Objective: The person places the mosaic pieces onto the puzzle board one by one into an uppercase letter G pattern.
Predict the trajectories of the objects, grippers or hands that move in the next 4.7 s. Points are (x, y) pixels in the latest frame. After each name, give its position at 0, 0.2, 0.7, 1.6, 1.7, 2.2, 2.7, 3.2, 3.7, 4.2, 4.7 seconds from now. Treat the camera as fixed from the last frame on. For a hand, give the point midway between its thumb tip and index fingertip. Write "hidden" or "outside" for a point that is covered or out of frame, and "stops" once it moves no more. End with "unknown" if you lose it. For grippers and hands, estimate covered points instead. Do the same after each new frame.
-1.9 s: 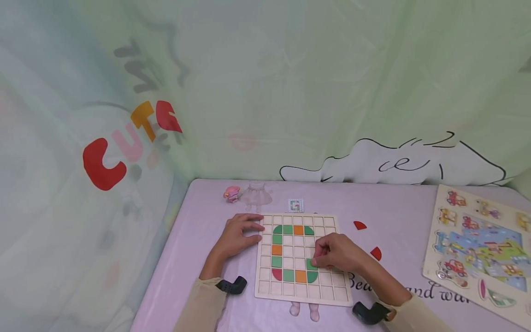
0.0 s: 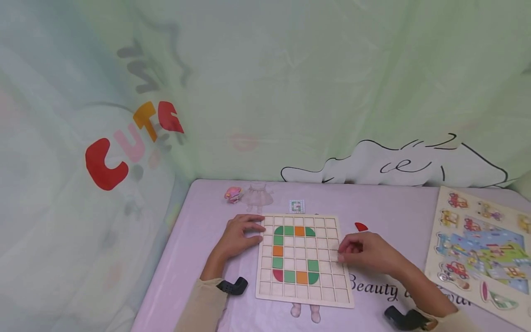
red quarter-circle tile: (377, 254) (377, 254) (377, 253) (377, 253) (377, 253) (377, 253) (367, 249) (339, 251) (316, 251) (310, 253) (310, 254)
right hand: (350, 256) (369, 252) (389, 254) (387, 254) (387, 255) (385, 255) (374, 251) (350, 250) (328, 249) (321, 250) (322, 252)

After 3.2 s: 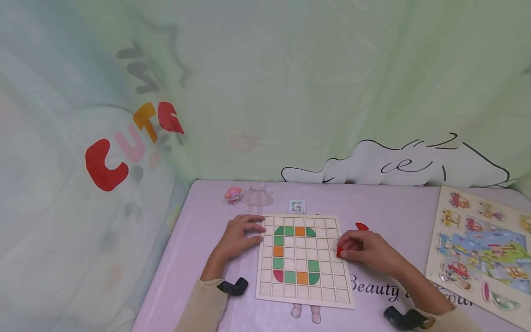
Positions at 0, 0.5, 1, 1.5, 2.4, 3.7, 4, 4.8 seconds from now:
red quarter-circle tile: (339, 252) (317, 252) (311, 253) stops
right hand: (351, 251) (329, 249) (322, 251) (322, 252) (324, 253) (367, 225) (373, 226) (374, 229)

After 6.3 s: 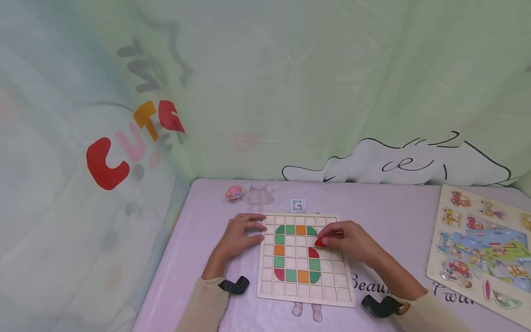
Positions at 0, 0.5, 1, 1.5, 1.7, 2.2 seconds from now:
red quarter-circle tile: (319, 243) (307, 250) (303, 253) stops
right hand: (331, 239) (320, 244) (316, 248) stops

